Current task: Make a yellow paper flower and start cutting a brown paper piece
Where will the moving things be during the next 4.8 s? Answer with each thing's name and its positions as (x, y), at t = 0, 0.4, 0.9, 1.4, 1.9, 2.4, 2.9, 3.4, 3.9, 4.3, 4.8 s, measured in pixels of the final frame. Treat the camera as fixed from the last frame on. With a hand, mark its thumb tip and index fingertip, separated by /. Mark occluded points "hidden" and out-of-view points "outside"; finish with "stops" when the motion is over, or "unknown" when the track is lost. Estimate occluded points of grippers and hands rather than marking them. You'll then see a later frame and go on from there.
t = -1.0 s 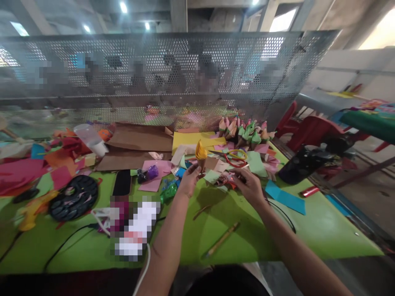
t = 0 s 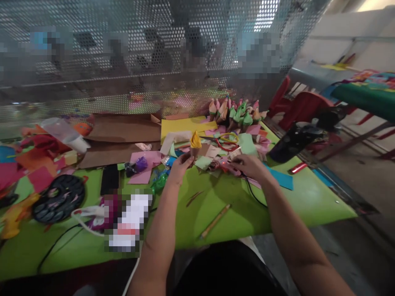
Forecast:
yellow paper flower with brown cone base: (195, 144) (197, 145) (200, 160) (200, 175) stops
small bag of green beads: (159, 183) (159, 183) (159, 183) (159, 183) (171, 177) (183, 170) (183, 176) stops
small bag of blue beads: (162, 169) (162, 169) (162, 169) (162, 169) (162, 169) (162, 169) (162, 169) (172, 158) (196, 152) (207, 155) (215, 161)
left hand: (196, 157)/(194, 155) (197, 158)/(195, 157) (199, 164)/(196, 164) (187, 176)/(183, 177) (166, 182)/(166, 180) (181, 162)/(182, 159) (170, 179)/(167, 170) (177, 155)/(171, 155) (199, 147)/(189, 149) (211, 159)/(203, 145) (222, 168)/(220, 154)
right hand: (230, 163)/(232, 166) (232, 169)/(233, 168) (236, 171)/(235, 168) (235, 164)/(237, 165) (236, 164)/(236, 165) (234, 160)/(232, 160) (232, 162)/(231, 163) (228, 162)/(227, 161) (201, 161)/(206, 163) (212, 158)/(221, 163) (220, 154)/(225, 162)

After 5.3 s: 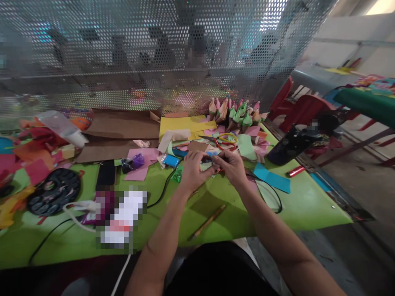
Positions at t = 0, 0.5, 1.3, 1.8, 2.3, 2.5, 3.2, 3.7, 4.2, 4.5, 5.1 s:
small bag of blue beads: (210, 156) (207, 159) (216, 159) (214, 160) (207, 153) (204, 154) (210, 154) (204, 151) (213, 155) (214, 155) (210, 155)
left hand: (218, 165)/(209, 160) (206, 159)/(206, 163) (218, 166)/(215, 153) (212, 166)/(215, 161) (206, 157)/(207, 155) (207, 156)/(206, 153) (216, 161)/(218, 159) (204, 158)/(206, 161) (209, 164)/(210, 169) (214, 164)/(214, 152) (209, 159)/(211, 156)
right hand: (210, 156)/(220, 164) (209, 157)/(219, 166) (222, 157)/(230, 161) (220, 159)/(225, 162) (212, 160)/(212, 156) (201, 167)/(204, 160) (214, 165)/(214, 168) (209, 162)/(211, 159) (209, 159)/(216, 164) (214, 160)/(220, 164) (210, 162)/(212, 149)

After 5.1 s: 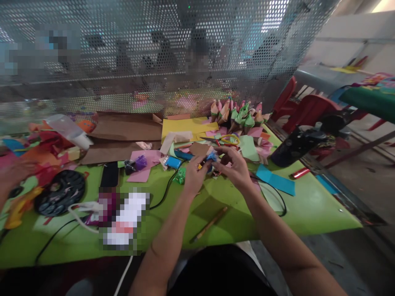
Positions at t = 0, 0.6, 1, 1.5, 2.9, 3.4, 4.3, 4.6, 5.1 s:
small bag of blue beads: (211, 157) (213, 160) (214, 160) (213, 162) (213, 160) (209, 160) (205, 164) (201, 162) (184, 156)
left hand: (210, 160)/(212, 158) (213, 163)/(216, 162) (214, 163)/(218, 163) (212, 160)/(213, 161) (211, 158)/(213, 162) (211, 159)/(212, 161) (216, 162)/(215, 160) (211, 161)/(209, 159) (191, 153)/(190, 152)
right hand: (212, 164)/(214, 151) (213, 160)/(215, 160) (215, 159)/(217, 162) (212, 163)/(213, 157) (211, 161)/(213, 158) (213, 160)/(215, 157) (217, 159)/(219, 158) (221, 156)/(221, 154) (226, 155)/(228, 154)

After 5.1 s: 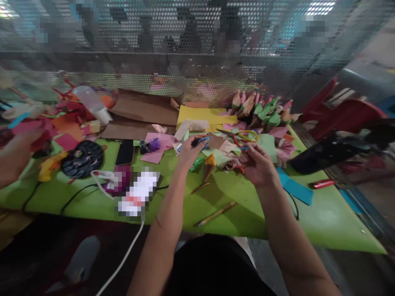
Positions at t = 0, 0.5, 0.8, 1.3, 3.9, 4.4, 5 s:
yellow paper flower with brown cone base: (209, 165) (209, 165) (209, 165) (209, 165) (209, 165) (211, 162) (207, 146)
small bag of blue beads: (201, 142) (178, 149) (186, 148) (175, 152) stops
tiny blue bead: (246, 148) (245, 153) (243, 153) (236, 152) hidden hidden (242, 147)
left hand: (207, 141)/(206, 140) (182, 153)/(179, 150) (191, 144)/(190, 138) (237, 154)/(234, 151) (208, 141)/(212, 144) (217, 162)/(204, 159) (211, 157)/(205, 149)
right hand: (247, 148)/(248, 147) (244, 155)/(247, 149) (245, 151)/(243, 153) (236, 149)/(234, 152) (240, 151)/(243, 151) stops

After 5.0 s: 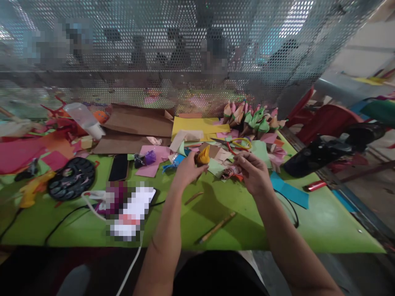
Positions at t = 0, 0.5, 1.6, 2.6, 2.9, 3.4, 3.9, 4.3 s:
yellow paper flower with brown cone base: (202, 157) (201, 153) (203, 154) (203, 154) (203, 154) (203, 154) (208, 157) (222, 165)
left hand: (207, 167)/(201, 160) (212, 161)/(204, 152) (214, 163)/(206, 154) (213, 164)/(206, 153) (214, 164)/(206, 153) (213, 164)/(206, 153) (217, 167)/(210, 155) (232, 176)/(227, 164)
right hand: (236, 159)/(236, 159) (234, 161)/(236, 159) (236, 159)/(236, 156) (237, 160)/(240, 159) (243, 154)/(237, 158) (237, 159)/(240, 159) (237, 158)/(237, 153) (241, 155)/(241, 151)

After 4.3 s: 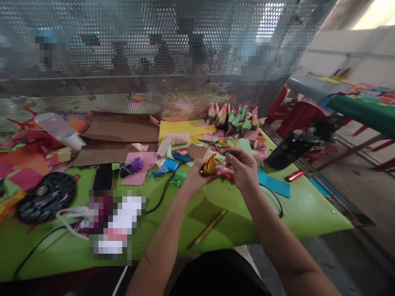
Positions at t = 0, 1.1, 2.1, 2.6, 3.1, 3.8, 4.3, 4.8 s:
yellow paper flower with brown cone base: (209, 166) (217, 169) (218, 169) (218, 169) (211, 166) (217, 175) stops
left hand: (220, 176)/(214, 165) (226, 179)/(219, 167) (226, 178)/(221, 167) (221, 176)/(219, 166) (215, 172)/(209, 157) (217, 179)/(220, 166) (222, 180)/(219, 168) (228, 184)/(220, 167)
right hand: (225, 155)/(225, 152) (226, 155)/(223, 153) (223, 156)/(222, 154) (225, 154)/(223, 154) (225, 169)/(224, 166) (222, 179)/(218, 168) (225, 187)/(221, 167) (224, 182)/(216, 173)

